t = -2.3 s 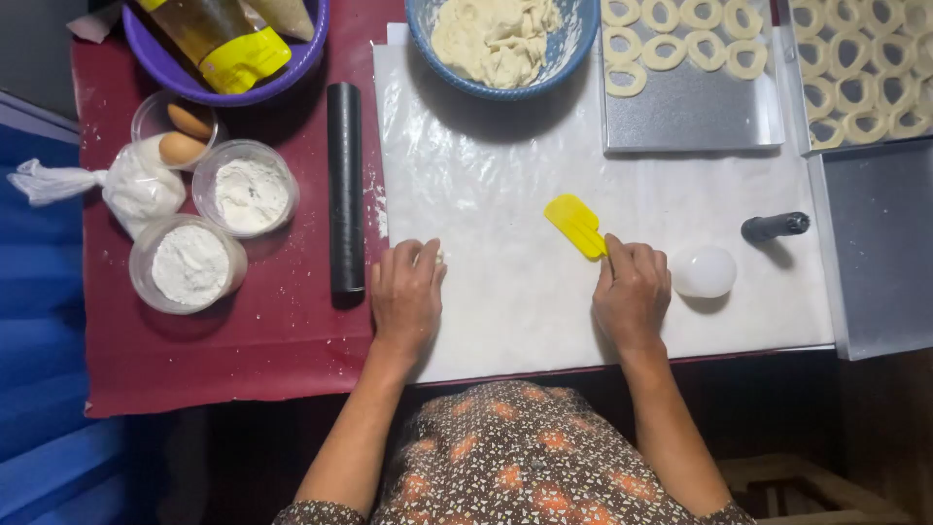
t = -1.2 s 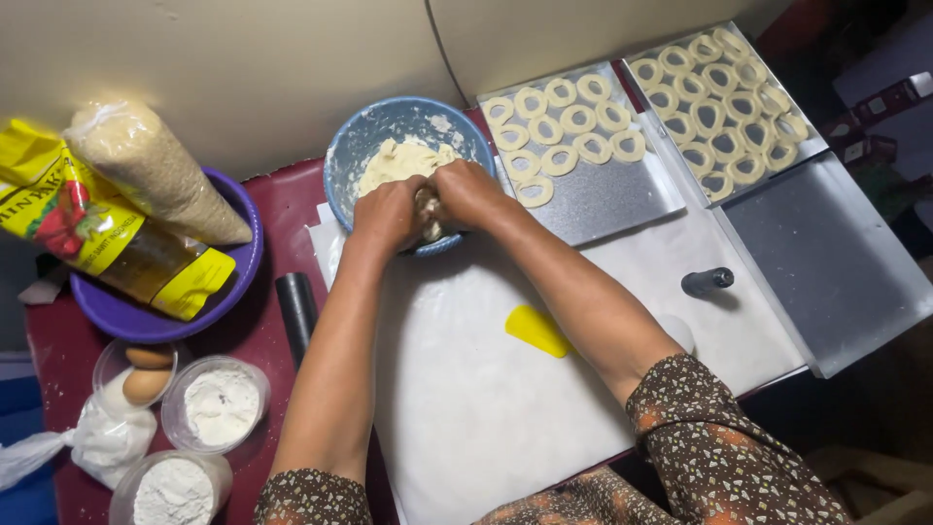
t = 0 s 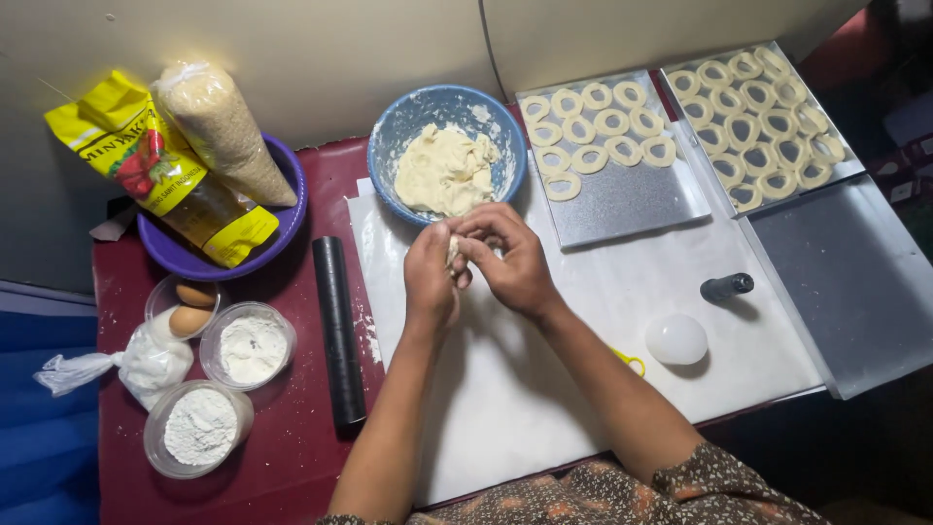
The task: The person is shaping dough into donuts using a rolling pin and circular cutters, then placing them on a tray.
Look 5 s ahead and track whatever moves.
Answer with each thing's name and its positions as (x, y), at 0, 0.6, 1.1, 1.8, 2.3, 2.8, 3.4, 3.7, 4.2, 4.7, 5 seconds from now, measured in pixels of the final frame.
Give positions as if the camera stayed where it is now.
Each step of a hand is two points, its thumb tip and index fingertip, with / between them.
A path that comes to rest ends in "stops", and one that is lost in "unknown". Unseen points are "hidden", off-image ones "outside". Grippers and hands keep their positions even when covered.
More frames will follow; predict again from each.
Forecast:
yellow plastic spatula: (625, 359) (625, 359) (625, 359) (625, 359) (625, 359) (564, 355) (586, 351) stops
small piece of dough: (453, 251) hidden hidden hidden hidden (435, 363) hidden hidden hidden hidden hidden
left hand: (442, 233)/(468, 231) (464, 336)/(496, 304) (441, 320)/(475, 291) (455, 338)/(479, 307) (471, 351)/(493, 318) (414, 334)/(441, 341) (444, 348)/(467, 312) (446, 347)/(467, 314) (475, 337)/(504, 313) (460, 342)/(484, 312) (452, 333)/(471, 299)
right hand: (463, 243)/(461, 230) (451, 309)/(459, 253) (437, 384)/(444, 310) (450, 382)/(453, 315) (477, 328)/(479, 287) (522, 342)/(526, 316) (465, 366)/(468, 305) (462, 383)/(467, 325) (486, 318)/(486, 278) (481, 371)/(483, 315) (467, 379)/(465, 319)

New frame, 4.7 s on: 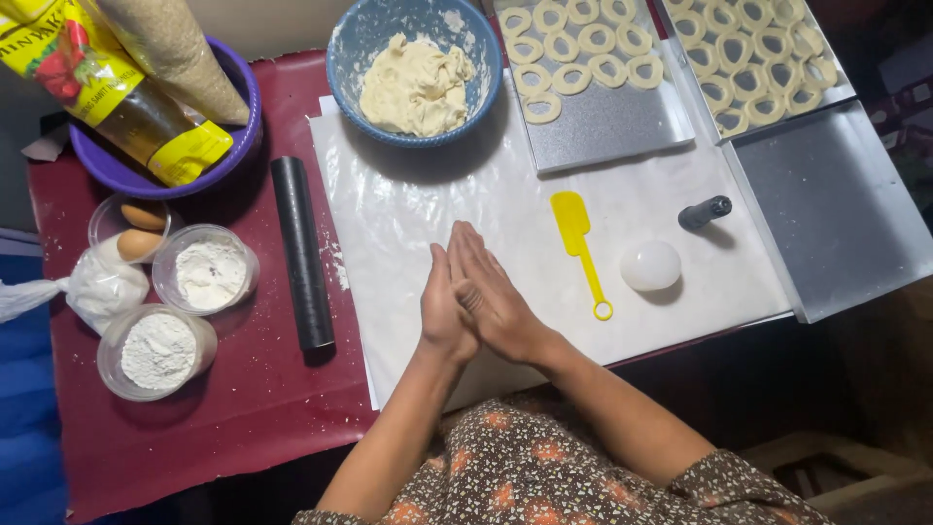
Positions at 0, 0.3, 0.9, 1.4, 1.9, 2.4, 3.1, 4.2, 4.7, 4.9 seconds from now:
small piece of dough: hidden hidden (471, 295) (483, 290) (483, 290) (478, 304) (474, 299) (467, 292) (487, 309) (478, 301)
left hand: (440, 250)/(465, 221) (431, 240)/(451, 207) (404, 234)/(435, 216) (474, 290)/(487, 290) (470, 296)/(476, 285) (459, 280)/(466, 288) (453, 284)/(461, 287) (440, 271)/(447, 276) (468, 283)/(476, 298) (453, 284)/(471, 295)
right hand: (463, 278)/(464, 222) (448, 285)/(446, 225) (476, 310)/(464, 273) (495, 292)/(488, 281) (493, 301)/(498, 274) (490, 319)/(491, 303) (481, 310)/(478, 305) (476, 316)/(475, 297) (493, 278)/(485, 293) (488, 279)/(482, 291)

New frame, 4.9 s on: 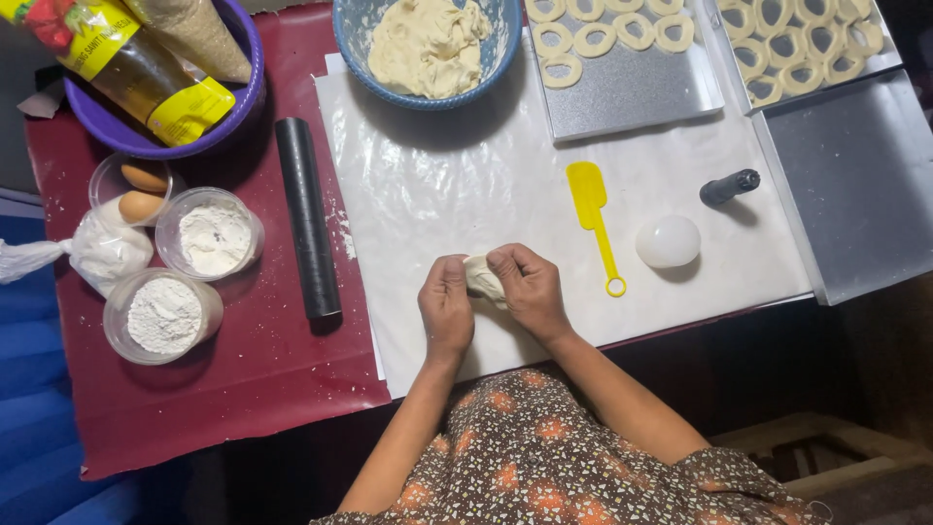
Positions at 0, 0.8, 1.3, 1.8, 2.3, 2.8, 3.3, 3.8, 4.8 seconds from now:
small piece of dough: (484, 277) (468, 243) (474, 246) stops
black rolling pin: (308, 217) (308, 217) (308, 217) (308, 217) (305, 215) (454, 218) (469, 228) (479, 290) (473, 233)
left hand: (458, 257)/(476, 268) (460, 289)/(468, 262) (464, 264)/(464, 228) (458, 265)/(442, 221) (334, 258)/(273, 238) (416, 272)/(404, 231) (445, 197)/(412, 152) (470, 316)/(435, 269) (459, 239)/(431, 193)
right hand: (495, 251)/(488, 264) (501, 272)/(498, 262) (496, 269)/(493, 243) (483, 295)/(479, 263) (499, 316)/(496, 305) (504, 206)/(501, 193) (475, 179)/(496, 134) (501, 297)/(535, 231) (491, 238)/(518, 185)

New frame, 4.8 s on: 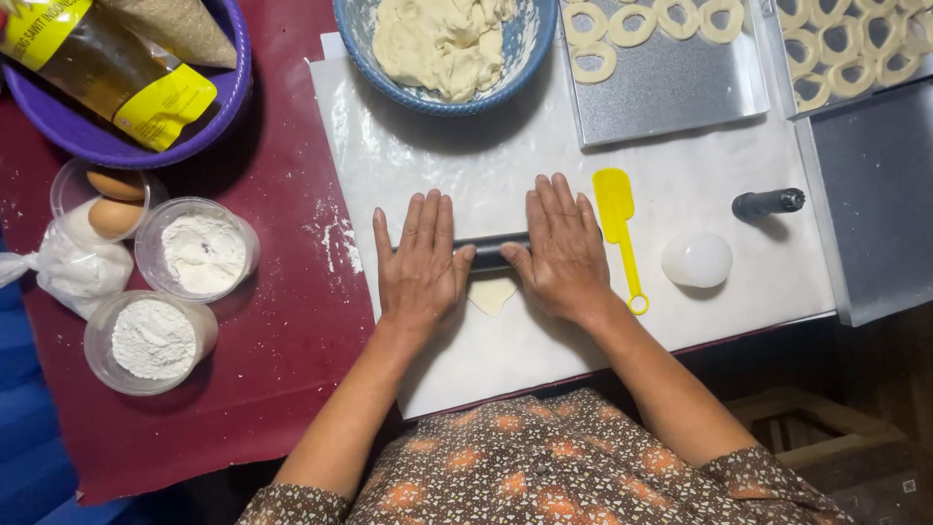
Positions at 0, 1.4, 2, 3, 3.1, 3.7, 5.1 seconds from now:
black rolling pin: (490, 252) (514, 228) (503, 228) (427, 221) (437, 248) (461, 312) (493, 304)
left hand: (470, 247)/(442, 198) (508, 201)/(504, 147) (476, 253)/(476, 211) (390, 185)/(342, 137) (410, 232)/(363, 188) (439, 342)/(411, 302) (470, 321)/(465, 280)
right hand: (504, 246)/(534, 189) (531, 208)/(565, 161) (536, 248)/(530, 204) (426, 171)/(449, 123) (443, 223)/(468, 155) (512, 332)/(511, 280) (527, 346)/(547, 285)

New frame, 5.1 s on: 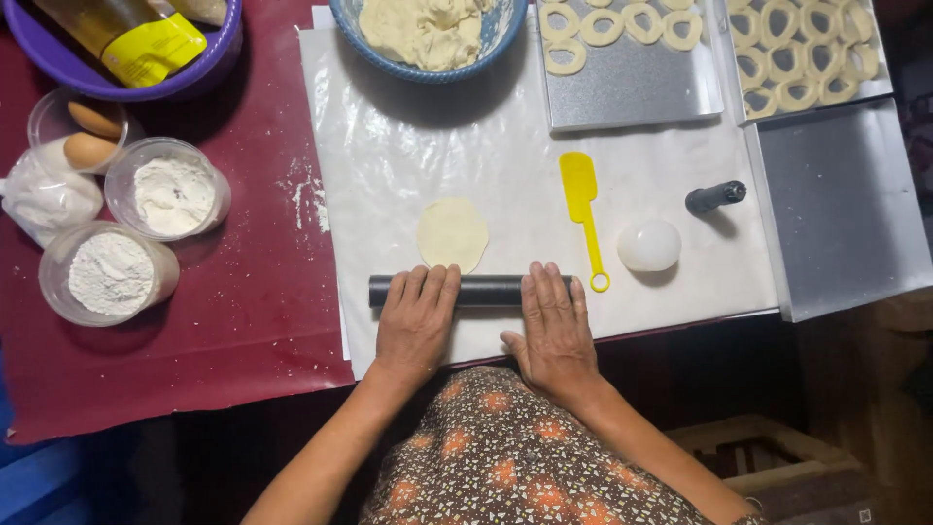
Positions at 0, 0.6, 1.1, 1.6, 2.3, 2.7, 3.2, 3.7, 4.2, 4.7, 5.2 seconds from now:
black rolling pin: (474, 290) (301, 180) (311, 163) (305, 167) (304, 186) stops
translucent white cup cutter: (649, 245) (668, 229) (611, 209) (479, 214) (477, 221) stops
left hand: (449, 305)/(449, 262) (320, 235)/(269, 203) (328, 210)/(274, 174) (315, 230)/(263, 197) (469, 286)/(406, 225) (474, 294)/(409, 229) stops
right hand: (503, 335)/(529, 276) (647, 255)/(695, 203) (594, 232)/(620, 173) (477, 244)/(457, 184) (485, 250)/(449, 192) (493, 249)/(447, 208) (484, 256)/(464, 199) (481, 259)/(459, 201) (460, 252)/(478, 184) (501, 242)/(440, 216) (487, 255)/(454, 203)

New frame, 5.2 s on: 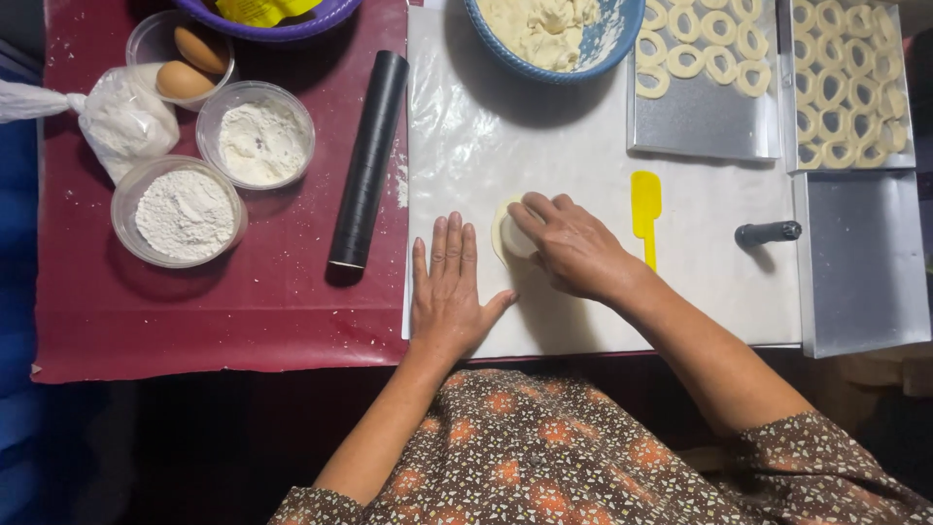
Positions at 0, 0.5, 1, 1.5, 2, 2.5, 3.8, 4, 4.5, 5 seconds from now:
translucent white cup cutter: (525, 232) (613, 250) (716, 277) (704, 281) stops
small black tube cutter: (767, 233) (767, 233) (767, 233) (753, 240) (566, 228) (517, 231) (513, 236) stops
left hand: (515, 298)/(465, 226) (516, 297)/(465, 223) (509, 300)/(461, 231) (495, 294)/(450, 228) (485, 293)/(440, 228) (483, 294)/(440, 228) (486, 296)/(444, 233) stops
right hand: (539, 263)/(514, 206) (628, 283)/(615, 222) (711, 292)/(743, 249) (763, 239)/(777, 222) (572, 237)/(575, 208) (518, 244)/(508, 215) (515, 250)/(515, 230) (511, 244)/(522, 230) (521, 248)/(516, 232) (522, 247)/(513, 233)

